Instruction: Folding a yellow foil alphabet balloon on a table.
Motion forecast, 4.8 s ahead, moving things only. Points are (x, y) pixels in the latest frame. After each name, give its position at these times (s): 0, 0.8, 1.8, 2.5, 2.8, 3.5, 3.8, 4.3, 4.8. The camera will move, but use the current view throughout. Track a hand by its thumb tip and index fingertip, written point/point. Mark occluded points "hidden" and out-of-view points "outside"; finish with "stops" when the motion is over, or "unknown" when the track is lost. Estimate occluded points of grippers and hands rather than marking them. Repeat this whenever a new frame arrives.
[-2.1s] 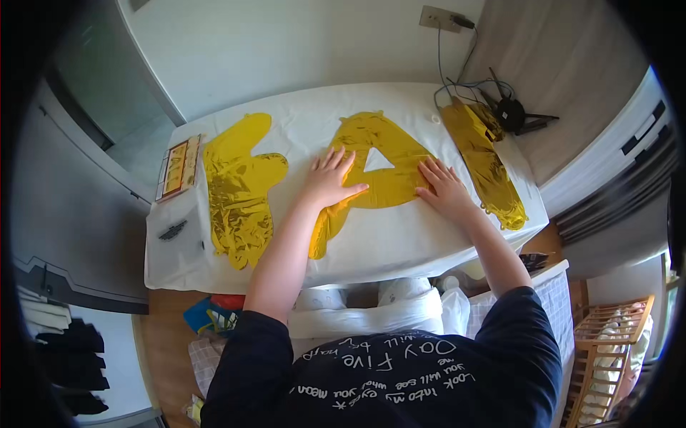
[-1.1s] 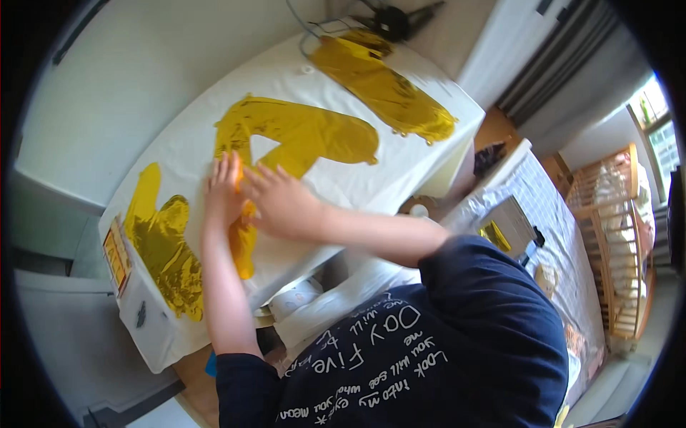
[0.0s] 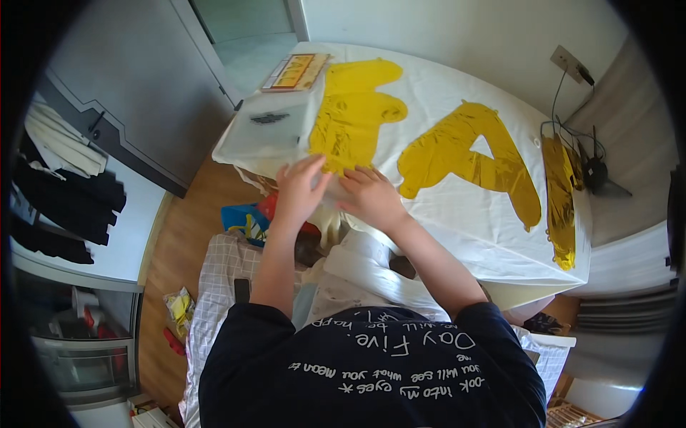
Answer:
gold foil letter F balloon: (348, 120) (350, 149) (495, 183) (491, 160) (481, 164) (479, 167) (478, 154) (473, 148) (471, 148)
left hand: (326, 174)/(322, 158) (331, 208)/(337, 207) (446, 187)/(448, 172) (458, 147)/(455, 128) (463, 153)/(457, 123) (461, 161)/(457, 118) (452, 164)/(448, 125) unknown
right hand: (347, 197)/(341, 178) (358, 233)/(355, 204) (489, 249)/(494, 229) (529, 183)/(483, 172) (467, 207)/(474, 178) (466, 202)/(476, 175) (470, 170)/(483, 149) (468, 158)/(480, 138) (456, 168)/(470, 145)

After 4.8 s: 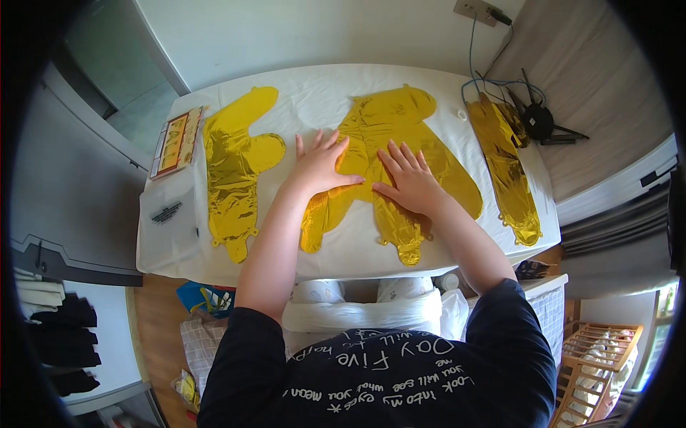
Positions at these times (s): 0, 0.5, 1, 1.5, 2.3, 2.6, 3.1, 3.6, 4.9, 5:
gold foil letter F balloon: (386, 155) (383, 156) (385, 150) (393, 143) (402, 160) stops
large gold foil letter balloon: (506, 169) (506, 169) (506, 169) (506, 169) (506, 169) (503, 164) (494, 165) (504, 169) (478, 237) (480, 239)

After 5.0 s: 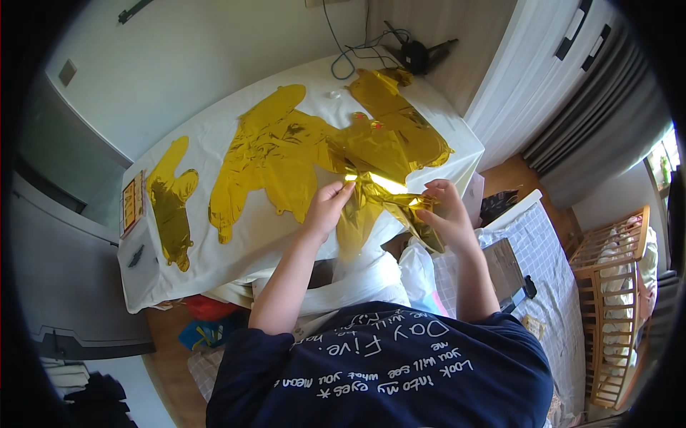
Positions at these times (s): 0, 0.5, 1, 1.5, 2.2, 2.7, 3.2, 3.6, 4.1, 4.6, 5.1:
large gold foil letter balloon: (377, 180) (443, 138) (443, 160) (424, 158) (563, 162) (517, 217) (460, 222) (444, 210) (454, 243) (466, 249) (463, 247)
gold foil letter L balloon: (403, 120) (342, 186) (328, 192) (316, 193) (373, 150) (369, 88) (383, 105) (390, 127) (395, 117) (394, 129) (381, 133)
left hand: (350, 182)/(342, 203) (327, 195)/(311, 166) (313, 208)/(312, 183) (303, 216)/(302, 193) (378, 127)/(387, 111) (346, 79)/(356, 75) (377, 112)/(369, 110) (402, 132)/(382, 98) (416, 130)/(396, 106) (413, 127)/(385, 108) (393, 116)/(373, 97)
right hand: (422, 209)/(429, 184) (511, 140)/(526, 127) (433, 198)/(419, 183) (431, 177)/(428, 168) (621, 192)/(625, 185) (539, 224)/(545, 207) (457, 168)/(459, 160) (455, 162)/(451, 144) (471, 231)/(471, 218) (480, 237)/(479, 221) (482, 240)/(480, 226)

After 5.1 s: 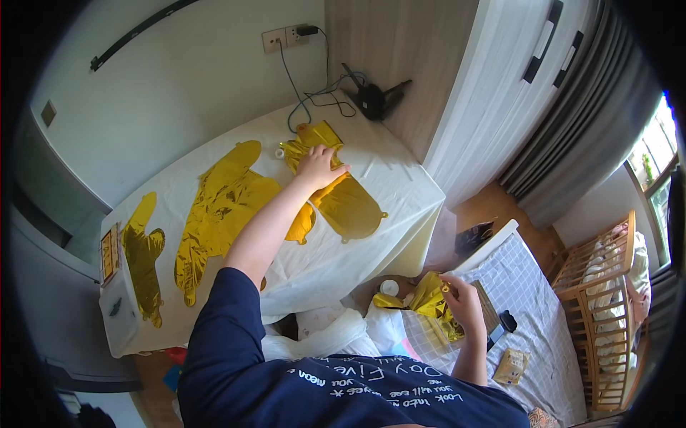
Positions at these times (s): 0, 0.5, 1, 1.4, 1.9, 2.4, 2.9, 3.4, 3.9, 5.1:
large gold foil letter balloon: (426, 300) (427, 296) (427, 296) (428, 293) (441, 298) (424, 348) (252, 317) (210, 287) (207, 234) (249, 215)
gold foil letter L balloon: (337, 187) (334, 183) (330, 180) (331, 174) (327, 172) (320, 159) stops
left hand: (350, 168)/(330, 148) (345, 147)/(325, 136) (330, 138)/(328, 128) (340, 129)/(332, 114) (332, 155)/(316, 133) (378, 352)/(417, 269) (237, 325)/(215, 278) (191, 300)/(189, 297) (193, 276)/(195, 248) (218, 206)/(212, 192)
right hand: (445, 292)/(443, 277) (442, 289)/(442, 276) (445, 294)/(443, 280) (447, 294)/(445, 279) (466, 288)/(471, 284) (419, 372)/(410, 354) (224, 286)/(227, 280) (201, 227)/(173, 201) (200, 117)/(208, 113) (286, 291)/(273, 281)

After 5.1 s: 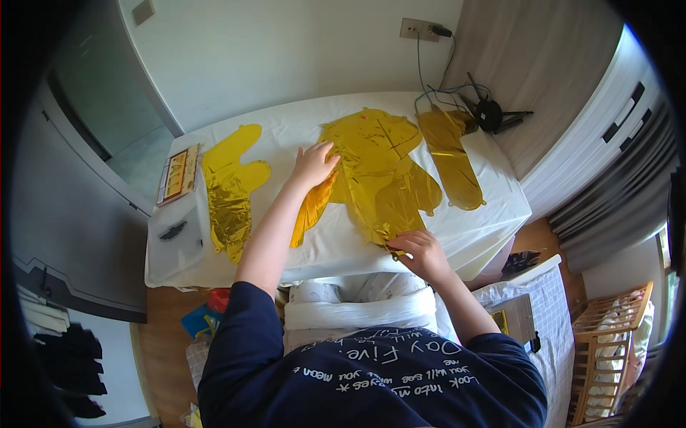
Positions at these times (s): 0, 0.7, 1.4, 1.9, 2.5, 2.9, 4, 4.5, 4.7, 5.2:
left hand: (337, 159)/(329, 143) (344, 169)/(330, 146) (348, 171)/(336, 149) (346, 176)/(335, 152) unknown
right hand: (400, 255)/(393, 242) (374, 225)/(376, 202) (413, 142)/(419, 127) (400, 128)/(404, 112) (404, 124)/(408, 106) (426, 156)/(439, 140) (381, 149)/(387, 132) (386, 207)/(393, 182) (385, 218)/(394, 189) (385, 238)/(390, 205)

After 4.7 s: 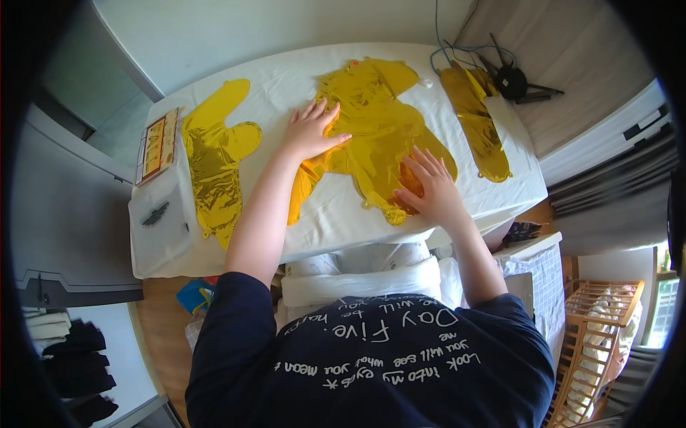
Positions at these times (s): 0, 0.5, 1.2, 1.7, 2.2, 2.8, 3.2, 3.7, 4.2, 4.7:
left hand: (347, 138)/(336, 105) (337, 129)/(323, 102) (348, 135)/(331, 103) (349, 140)/(332, 107) (340, 124)/(319, 105) (329, 120)/(317, 106) (330, 123)/(316, 105) (334, 125)/(319, 104) stops
right hand: (399, 190)/(409, 157) (397, 213)/(404, 176) (392, 126)/(393, 110) (353, 82)/(351, 71) (328, 107)/(328, 95) (331, 101)/(332, 88) (330, 110)/(329, 98) (333, 103)/(332, 98) (331, 106)/(328, 98) (325, 91)/(326, 86)

